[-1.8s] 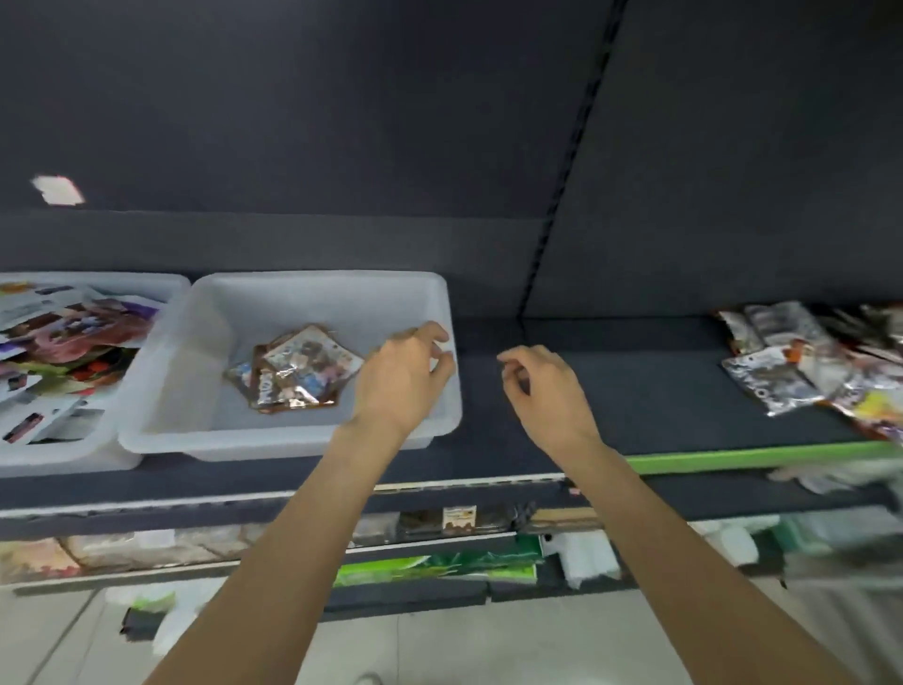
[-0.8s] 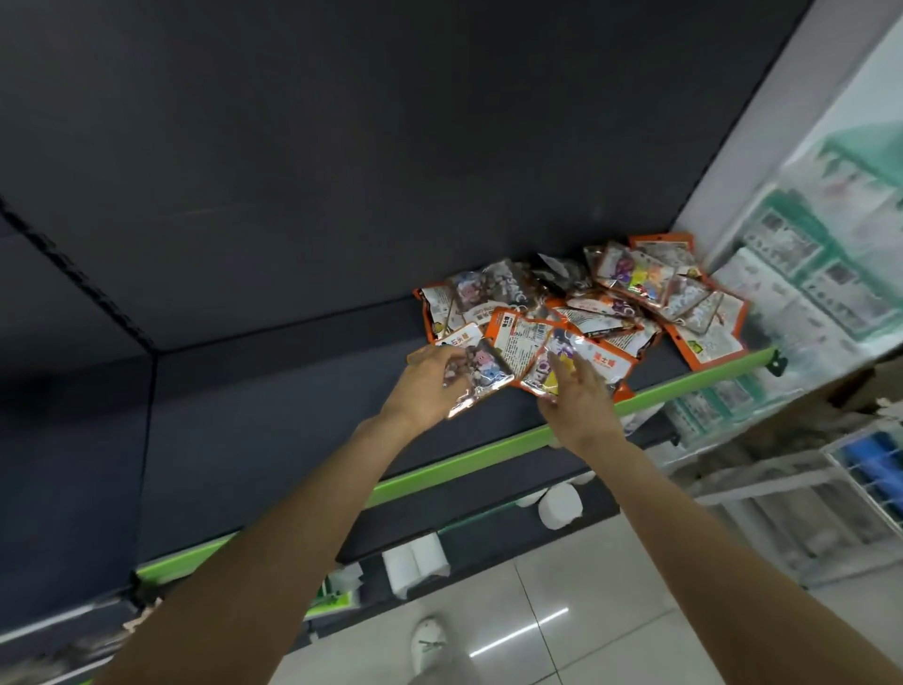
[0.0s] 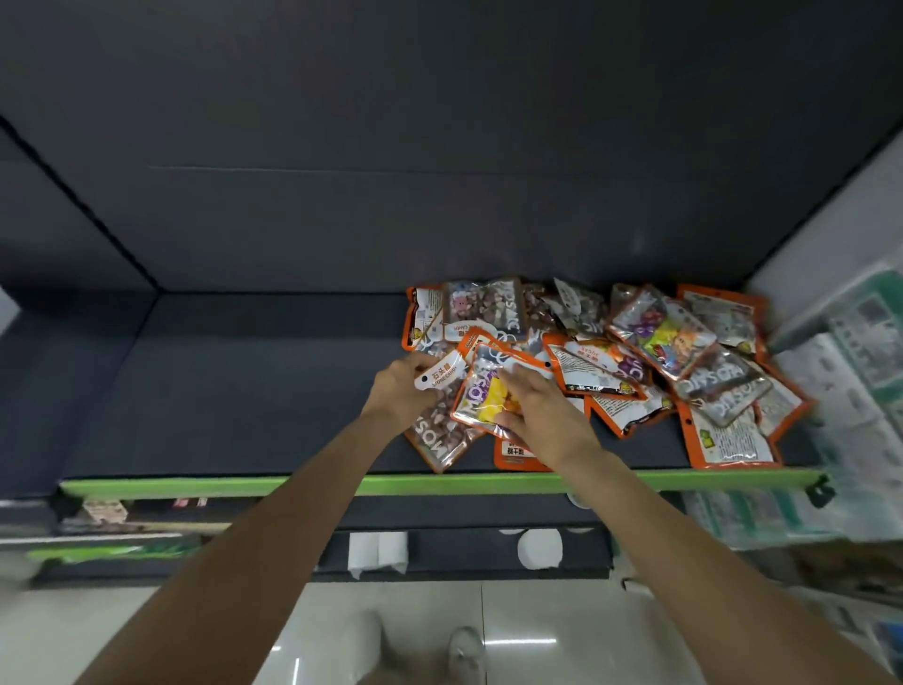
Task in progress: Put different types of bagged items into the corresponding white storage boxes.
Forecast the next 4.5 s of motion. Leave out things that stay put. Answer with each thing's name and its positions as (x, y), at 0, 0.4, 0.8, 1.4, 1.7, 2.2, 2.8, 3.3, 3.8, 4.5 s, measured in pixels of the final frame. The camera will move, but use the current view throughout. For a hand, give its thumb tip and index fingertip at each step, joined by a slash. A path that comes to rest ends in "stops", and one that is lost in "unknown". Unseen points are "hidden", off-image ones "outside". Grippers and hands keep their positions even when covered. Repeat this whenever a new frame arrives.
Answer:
orange packets with yellow and purple print: (492, 388) (492, 387) (486, 377) (436, 365) (331, 373) outside outside outside outside outside
brown mosaic packet: (440, 421) (440, 419) (448, 420) (378, 381) (232, 390) outside outside outside outside outside
left hand: (435, 392)/(437, 363) (434, 386)/(441, 365) (466, 393)/(444, 348) (387, 346)/(397, 336) (263, 354)/(276, 353) outside outside outside outside outside
right hand: (495, 408)/(499, 357) (497, 408)/(498, 355) (474, 406)/(500, 332) (465, 329)/(467, 316) (367, 335)/(371, 330) outside outside outside outside outside

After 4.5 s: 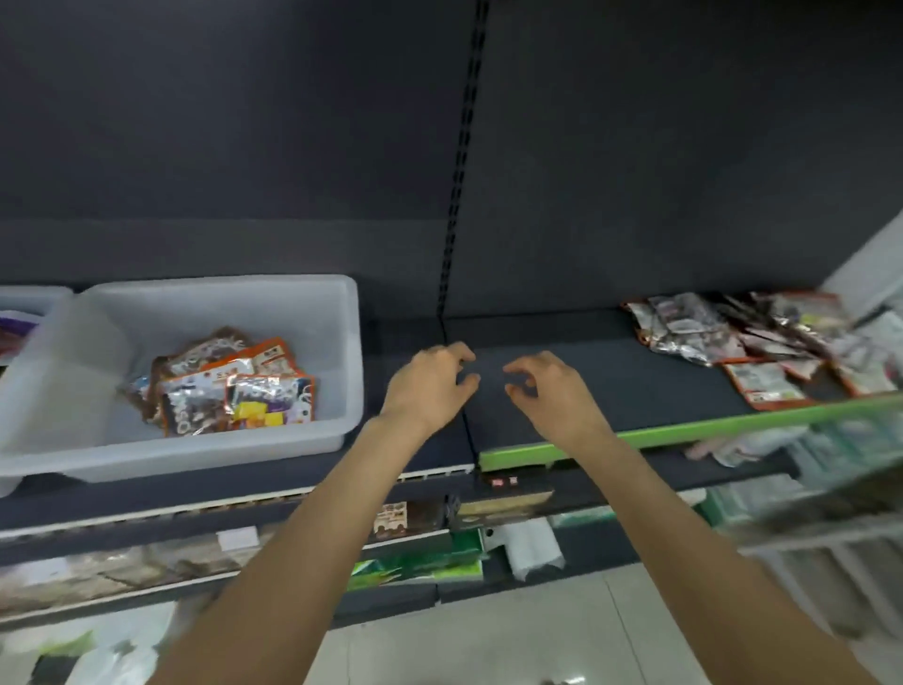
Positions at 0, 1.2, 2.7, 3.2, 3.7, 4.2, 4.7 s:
orange-edged colorful packet: (827, 313) (827, 313) (820, 327) (844, 315) (846, 305) (808, 306) (817, 303)
brown-edged packets with white labels: (872, 343) (872, 343) (838, 340) (887, 337) (877, 327) (835, 326) (834, 338)
left hand: (475, 370)/(474, 352) (733, 351)/(698, 315) (820, 355)/(811, 324) (853, 344)/(840, 310) (859, 318)/(850, 305) (814, 323)/(810, 315) (809, 317)/(807, 299)
right hand: (507, 382)/(502, 365) (795, 354)/(807, 317) (837, 351)/(837, 339) (876, 320)/(869, 306) (863, 319)/(846, 305) (840, 332)/(826, 307) (844, 317)/(837, 308)

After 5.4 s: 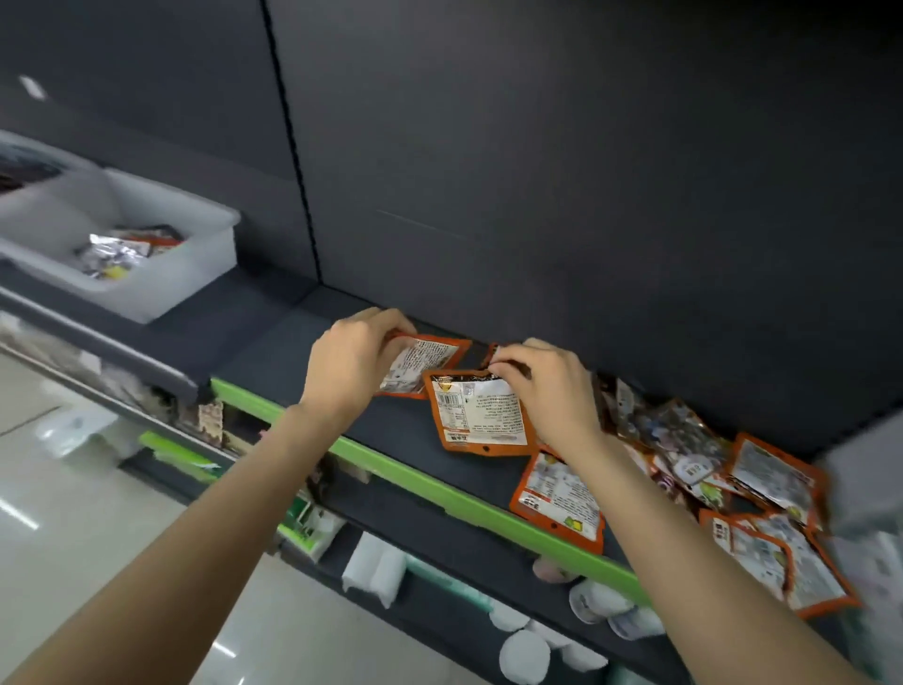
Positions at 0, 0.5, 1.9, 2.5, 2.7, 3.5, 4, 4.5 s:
orange-edged colorful packet: (419, 364) (135, 301) (117, 244) (108, 243) stops
brown-edged packets with white labels: (480, 411) (139, 334) (129, 262) (125, 271) stops
orange mosaic packet bunch: (613, 459) (613, 459) (613, 459) (613, 459) (613, 459) (613, 459) (603, 452) (618, 436)
left hand: (407, 334)/(410, 335) (74, 270)/(86, 269) (54, 210)/(80, 202) (130, 232)/(149, 228) (195, 305)/(218, 300) (518, 418)/(530, 403) (527, 437)/(543, 387) (514, 398)/(531, 391)
right hand: (493, 364)/(489, 360) (162, 280)/(162, 282) (146, 227)/(169, 215) (158, 254)/(175, 253) (222, 336)/(237, 336) (567, 479)/(601, 456) (576, 469)/(630, 423) (628, 445)/(616, 424)

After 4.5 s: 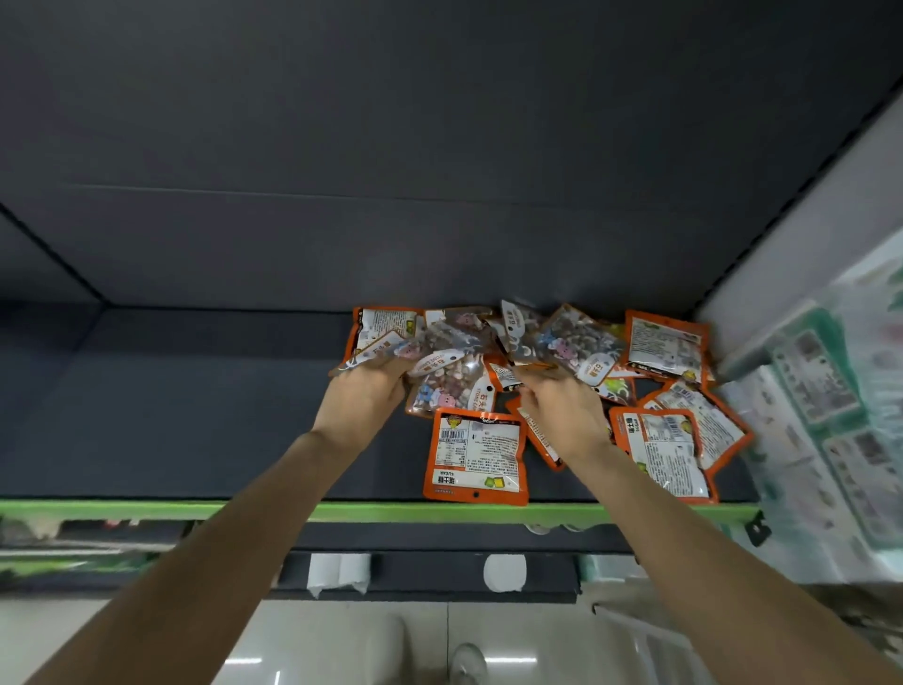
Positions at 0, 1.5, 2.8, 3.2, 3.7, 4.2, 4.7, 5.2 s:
brown mosaic packet bunch: (406, 350) outside outside outside outside hidden hidden hidden
orange mosaic packet bunch: (516, 373) outside outside outside outside hidden hidden hidden
left hand: (391, 376)/(410, 358) outside outside outside outside (191, 478)/(219, 435) (445, 406)/(440, 356) (502, 398)/(479, 357)
right hand: (528, 379)/(511, 359) outside outside outside outside (268, 529)/(304, 476) (511, 436)/(552, 393) (578, 398)/(595, 351)

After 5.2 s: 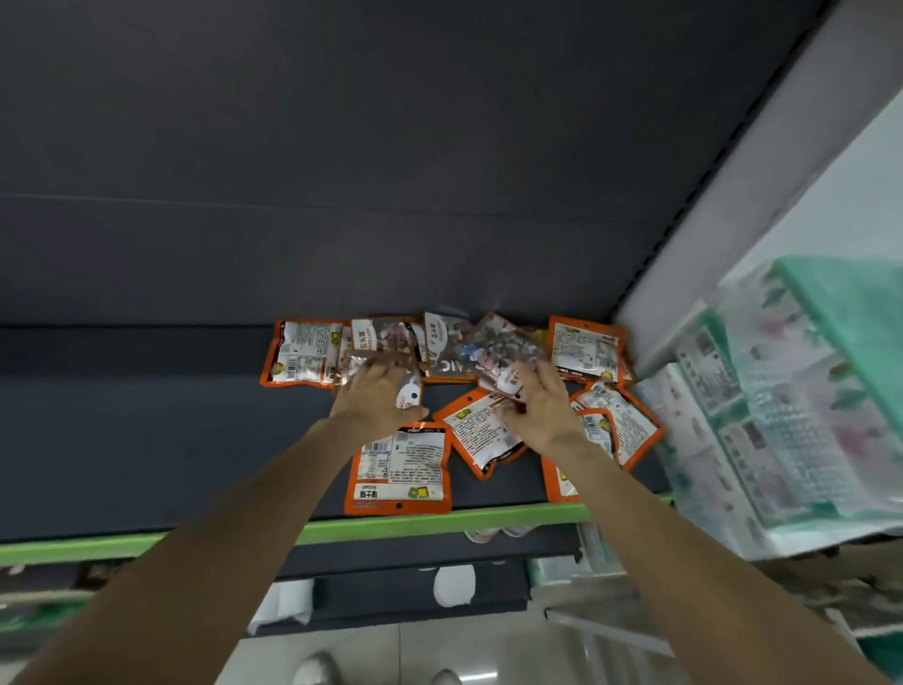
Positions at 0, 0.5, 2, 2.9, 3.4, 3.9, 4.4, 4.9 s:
clear brown-edged packet bunch: (409, 346) (405, 343) (424, 353) (320, 339) outside outside outside outside
orange-edged packet bunch: (581, 350) (581, 350) (560, 353) (388, 322) outside outside outside outside
left hand: (427, 406)/(406, 366) (433, 358)/(420, 362) (402, 346)/(378, 328) (262, 333)/(249, 311) outside outside outside outside
right hand: (501, 402)/(517, 356) (495, 394)/(506, 350) (541, 377)/(532, 378) (410, 316)/(409, 314) outside outside outside outside

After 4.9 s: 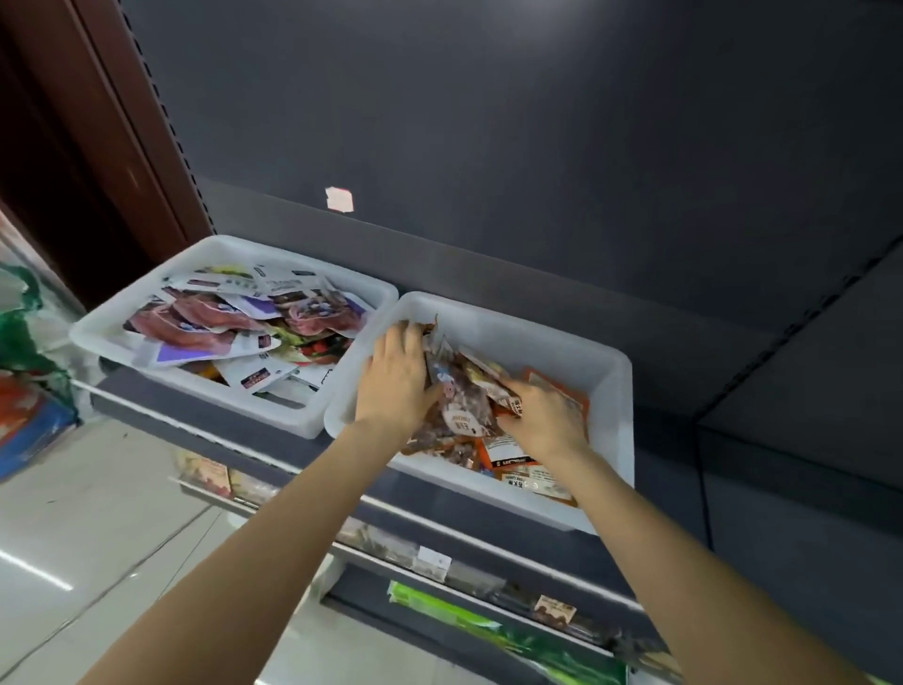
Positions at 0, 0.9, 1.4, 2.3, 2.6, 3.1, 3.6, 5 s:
orange-edged packet bunch: (515, 393) (698, 475) hidden hidden hidden hidden hidden hidden
orange packet with white label, with brown packet: outside outside outside outside outside outside outside (478, 386)
orange packet with white label: outside outside outside outside outside outside outside (538, 380)
left hand: (440, 378)/(415, 323) outside outside outside outside outside outside (433, 353)/(437, 353)
right hand: (502, 411)/(495, 378) outside outside outside outside outside outside (559, 356)/(557, 329)

